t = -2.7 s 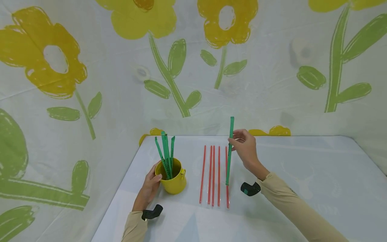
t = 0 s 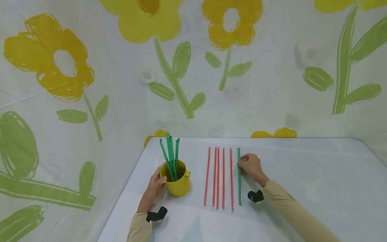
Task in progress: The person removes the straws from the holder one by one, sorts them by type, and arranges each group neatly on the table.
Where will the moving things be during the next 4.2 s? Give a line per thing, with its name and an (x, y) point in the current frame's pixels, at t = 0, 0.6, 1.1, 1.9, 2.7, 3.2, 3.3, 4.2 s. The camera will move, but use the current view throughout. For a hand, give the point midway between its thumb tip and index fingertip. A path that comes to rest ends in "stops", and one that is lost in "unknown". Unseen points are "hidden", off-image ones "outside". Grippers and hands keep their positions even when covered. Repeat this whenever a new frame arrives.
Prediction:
right hand: (238, 162) (241, 162) (239, 156) (224, 153) (202, 150) (190, 149) (188, 149) (176, 150)

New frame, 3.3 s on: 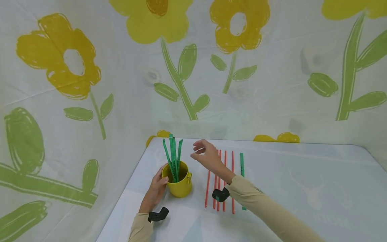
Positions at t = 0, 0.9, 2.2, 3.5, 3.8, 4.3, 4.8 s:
green wrapped straw: (179, 159) (179, 159) (183, 158) (192, 147) (196, 144) (203, 143) (213, 145)
right hand: (191, 150) (179, 150) (182, 146) (195, 130) (200, 127) (207, 126) (217, 127)

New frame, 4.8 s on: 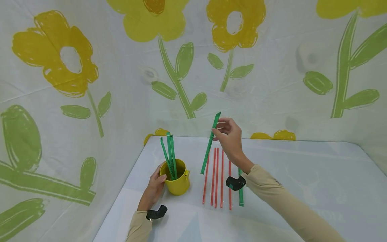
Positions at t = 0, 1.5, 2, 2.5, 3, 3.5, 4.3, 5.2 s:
green wrapped straw: (210, 143) (234, 146) (242, 147) (245, 150) (249, 155) (255, 166) (251, 177) (242, 170)
right hand: (214, 125) (234, 132) (239, 133) (242, 135) (247, 140) (252, 150) (251, 162) (248, 153)

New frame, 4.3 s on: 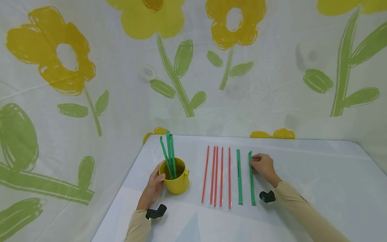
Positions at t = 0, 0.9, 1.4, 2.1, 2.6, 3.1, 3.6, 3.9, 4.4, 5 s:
green wrapped straw: (252, 177) (244, 173) stops
right hand: (251, 161) (247, 152) (235, 148) (213, 145) (202, 145) (191, 146) (182, 149) (177, 149) (172, 150) (173, 152)

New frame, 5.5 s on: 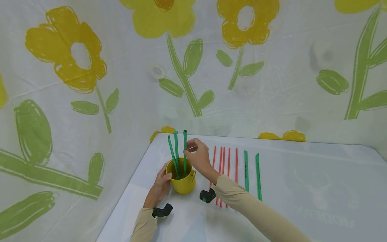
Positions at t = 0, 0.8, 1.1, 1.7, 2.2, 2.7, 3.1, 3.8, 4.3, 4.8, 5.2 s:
green wrapped straw: (185, 155) (190, 149) (191, 147) (200, 141) (214, 138) (229, 138) (238, 141) (253, 145) (260, 151) (266, 161) (270, 172)
right hand: (183, 147) (189, 140) (192, 137) (202, 132) (217, 128) (231, 128) (241, 130) (255, 133) (262, 137) (266, 144) (269, 151)

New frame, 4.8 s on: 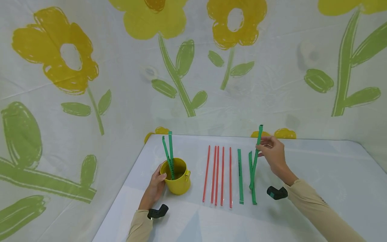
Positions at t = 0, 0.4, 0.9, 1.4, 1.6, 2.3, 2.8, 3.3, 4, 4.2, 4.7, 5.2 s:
green wrapped straw: (256, 157) (260, 167) (264, 174) (264, 177) (265, 178) (262, 174) stops
right hand: (258, 141) (261, 149) (264, 160) (264, 164) (265, 165) (254, 156) (238, 152) (222, 150) (203, 149) (198, 149) (186, 147) (175, 146)

